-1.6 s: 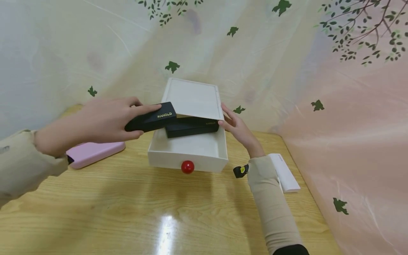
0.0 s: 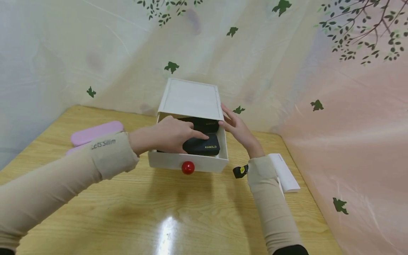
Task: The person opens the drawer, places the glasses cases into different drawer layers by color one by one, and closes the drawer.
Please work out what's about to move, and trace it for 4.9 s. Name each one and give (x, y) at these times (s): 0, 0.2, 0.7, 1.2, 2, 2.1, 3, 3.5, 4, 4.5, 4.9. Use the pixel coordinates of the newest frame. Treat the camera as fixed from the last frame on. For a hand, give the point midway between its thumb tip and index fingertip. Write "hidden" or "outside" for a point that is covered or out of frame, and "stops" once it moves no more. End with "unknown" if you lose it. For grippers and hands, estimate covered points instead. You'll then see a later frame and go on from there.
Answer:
left hand: (199, 148) (198, 147) (198, 146) (199, 145) (201, 144) (201, 143) (202, 146) (198, 160) (194, 178) (191, 182) (190, 177)

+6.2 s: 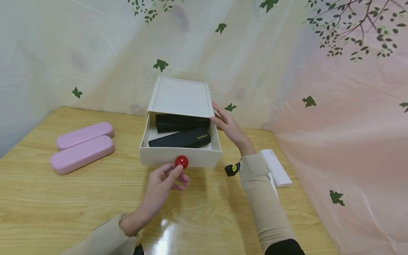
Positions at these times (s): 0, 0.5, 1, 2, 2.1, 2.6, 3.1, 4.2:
white drawer with red knob: (181, 149) (187, 152) (186, 143) (182, 127) stops
left hand: (185, 169) (191, 168) (189, 156) (186, 136) (186, 136) (186, 134) (187, 137) (187, 154)

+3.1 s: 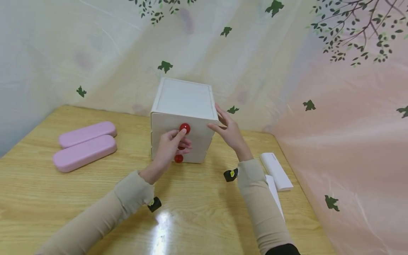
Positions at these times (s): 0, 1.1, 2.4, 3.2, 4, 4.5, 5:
white drawer with red knob: (193, 145) (193, 145) (183, 142) (182, 148) (180, 152) (180, 157) (179, 161)
left hand: (188, 133) (187, 149) (186, 146) (185, 155) (184, 163) (183, 171) (184, 179)
right hand: (213, 113) (213, 113) (213, 113) (211, 124) (209, 128) stops

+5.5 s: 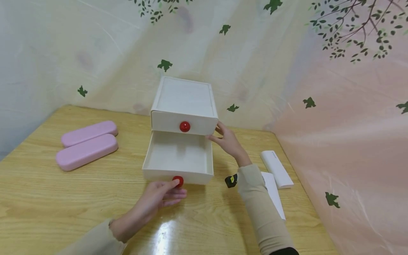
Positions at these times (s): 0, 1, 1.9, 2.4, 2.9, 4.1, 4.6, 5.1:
pink glasses case: (87, 152) (87, 152) (87, 152) (87, 152) (87, 152) (90, 149) (90, 152) (96, 157)
left hand: (183, 183) (183, 190) (168, 193) (149, 192) (138, 195) (101, 149) (102, 146) (105, 152)

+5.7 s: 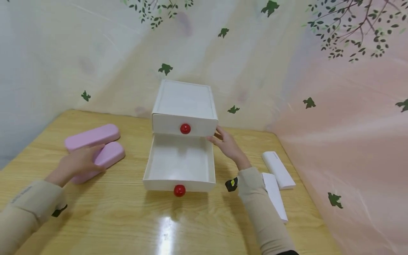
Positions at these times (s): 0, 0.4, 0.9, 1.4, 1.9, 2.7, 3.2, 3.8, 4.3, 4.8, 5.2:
pink glasses case: (97, 161) (101, 160) (111, 156) (119, 152) (126, 151) (175, 154) (184, 157) (183, 160) (183, 159) (185, 154) (185, 149)
left hand: (106, 157) (111, 157) (121, 156) (126, 153) (136, 152) (182, 156) (191, 160) (190, 161) (188, 161) (186, 156) (186, 150)

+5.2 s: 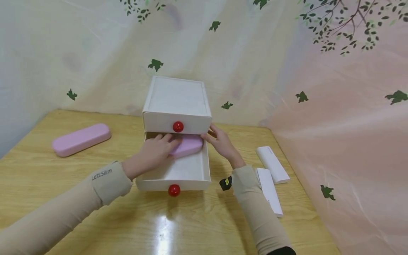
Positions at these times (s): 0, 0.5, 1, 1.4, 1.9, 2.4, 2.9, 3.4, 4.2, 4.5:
pink glasses case: (82, 140) (82, 140) (82, 140) (82, 140) (82, 140) (84, 139) (82, 140) (82, 140) (87, 140) (92, 140)
left hand: (179, 149) (179, 146) (179, 148) (171, 143) (124, 132) (102, 131) (91, 135) (89, 139) (95, 139) (98, 141)

